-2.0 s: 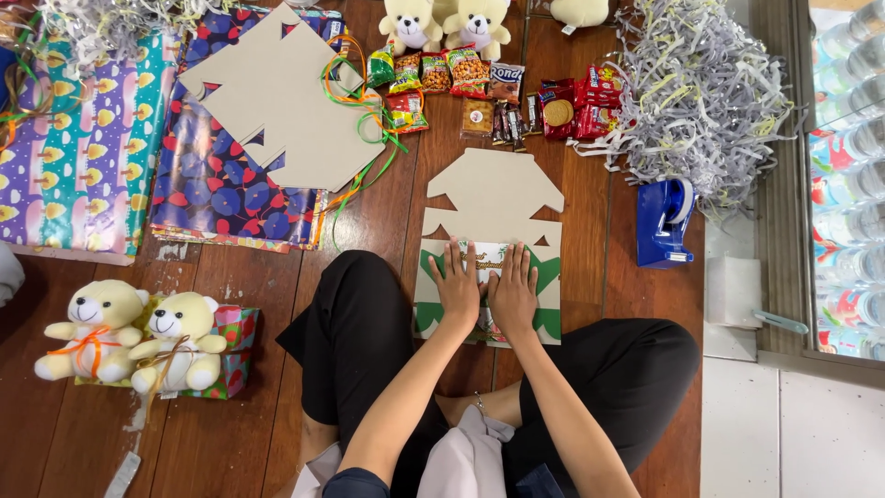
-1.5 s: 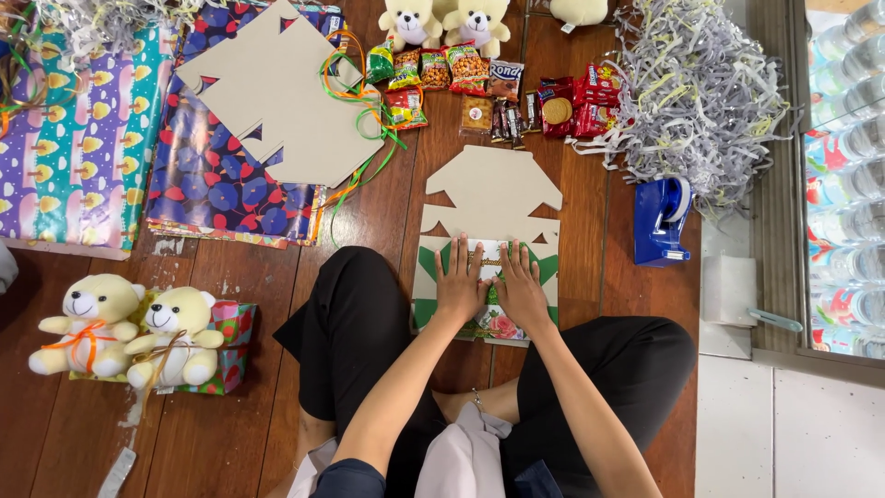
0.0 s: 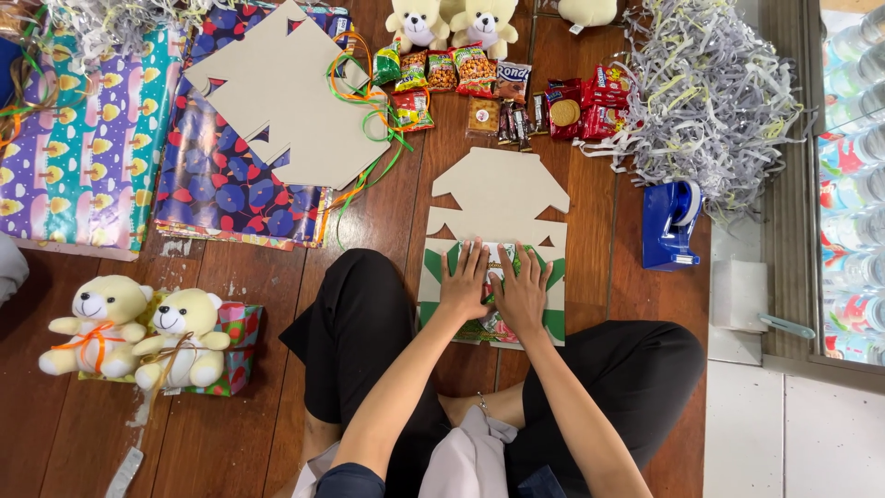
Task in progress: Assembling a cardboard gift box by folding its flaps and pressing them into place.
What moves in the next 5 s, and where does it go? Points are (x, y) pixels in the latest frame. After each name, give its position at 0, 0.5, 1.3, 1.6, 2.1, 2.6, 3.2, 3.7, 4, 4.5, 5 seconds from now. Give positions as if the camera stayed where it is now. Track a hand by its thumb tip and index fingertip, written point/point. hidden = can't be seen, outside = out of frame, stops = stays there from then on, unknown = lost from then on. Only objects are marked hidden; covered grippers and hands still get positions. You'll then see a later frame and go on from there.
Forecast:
right hand: (490, 272)/(500, 246) (491, 275)/(490, 246) (491, 275)/(506, 246) (493, 277)/(498, 247) (494, 275)/(519, 246) (495, 273)/(511, 244) (504, 280)/(496, 248) (497, 274)/(512, 246) (497, 273)/(515, 245) (497, 275)/(506, 242) (504, 279)/(504, 243)

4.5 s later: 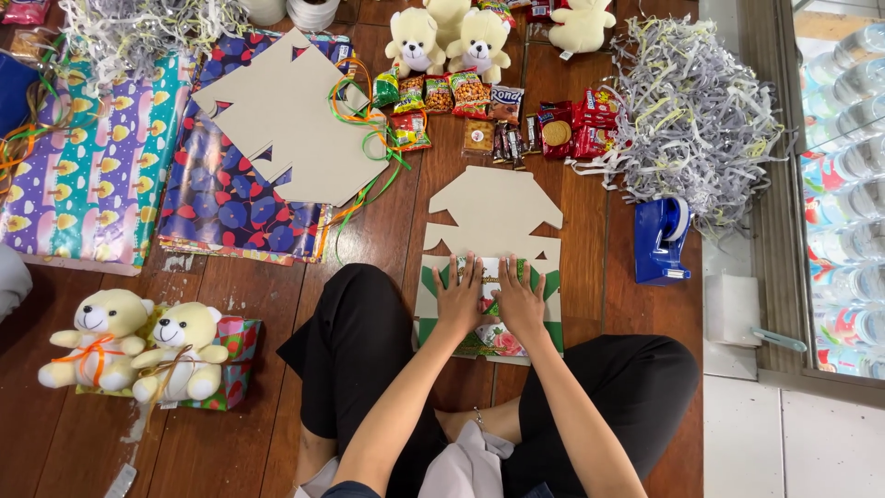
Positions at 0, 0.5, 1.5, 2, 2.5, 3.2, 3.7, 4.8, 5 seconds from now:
left hand: (500, 322)/(480, 261) (491, 326)/(479, 262) (491, 332)/(490, 281) (508, 367)/(495, 326) (517, 363)/(503, 324) (497, 353)/(498, 330) (496, 364)/(496, 327) (504, 377)/(495, 338) (507, 369)/(499, 334)
right hand: (493, 291)/(502, 259) (500, 295)/(500, 261) (495, 314)/(500, 269) (500, 308)/(497, 278) (473, 288)/(494, 257) (441, 274)/(465, 249) (441, 288)/(461, 256) (474, 275)/(503, 259) (444, 279)/(471, 259)

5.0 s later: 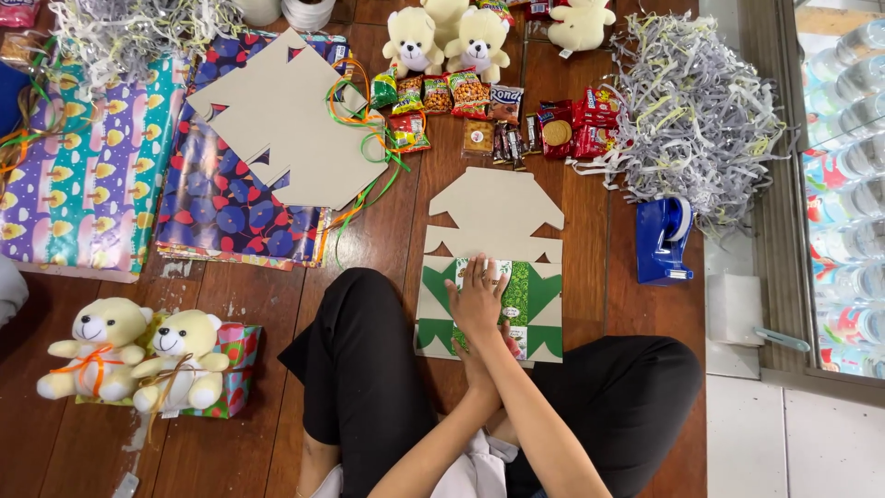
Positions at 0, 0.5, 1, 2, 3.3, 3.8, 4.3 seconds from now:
left hand: (510, 369)/(502, 334) (506, 376)/(499, 333) (506, 367)/(495, 335) (506, 377)/(499, 339) (504, 378)/(502, 332) (485, 331)/(482, 325) (494, 355)/(481, 342)
right hand: (446, 280)/(473, 260) (497, 301)/(513, 278) (435, 288)/(456, 262) (466, 280)/(483, 255) (505, 341)/(503, 309) (501, 340)/(513, 294) (504, 322)/(528, 283)

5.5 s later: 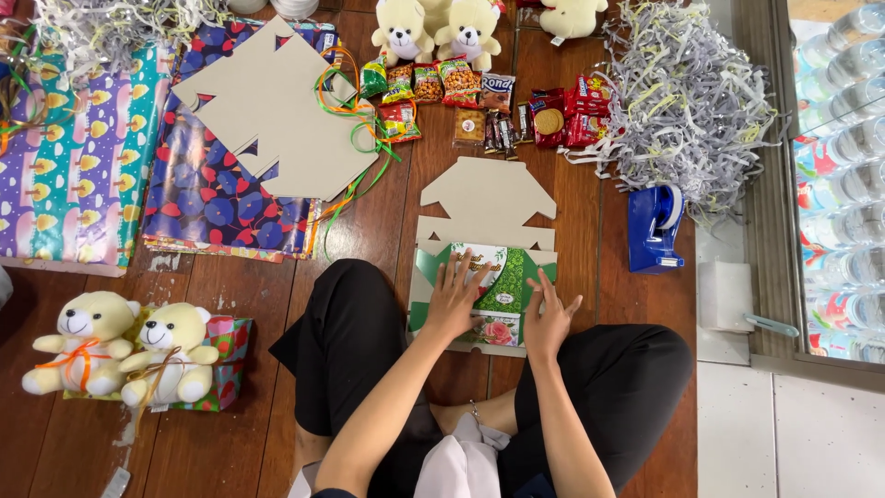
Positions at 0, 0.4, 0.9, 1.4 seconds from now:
right hand: (540, 290)/(537, 270) (523, 294)/(513, 278) (498, 306)/(508, 280) (491, 304)/(511, 275)

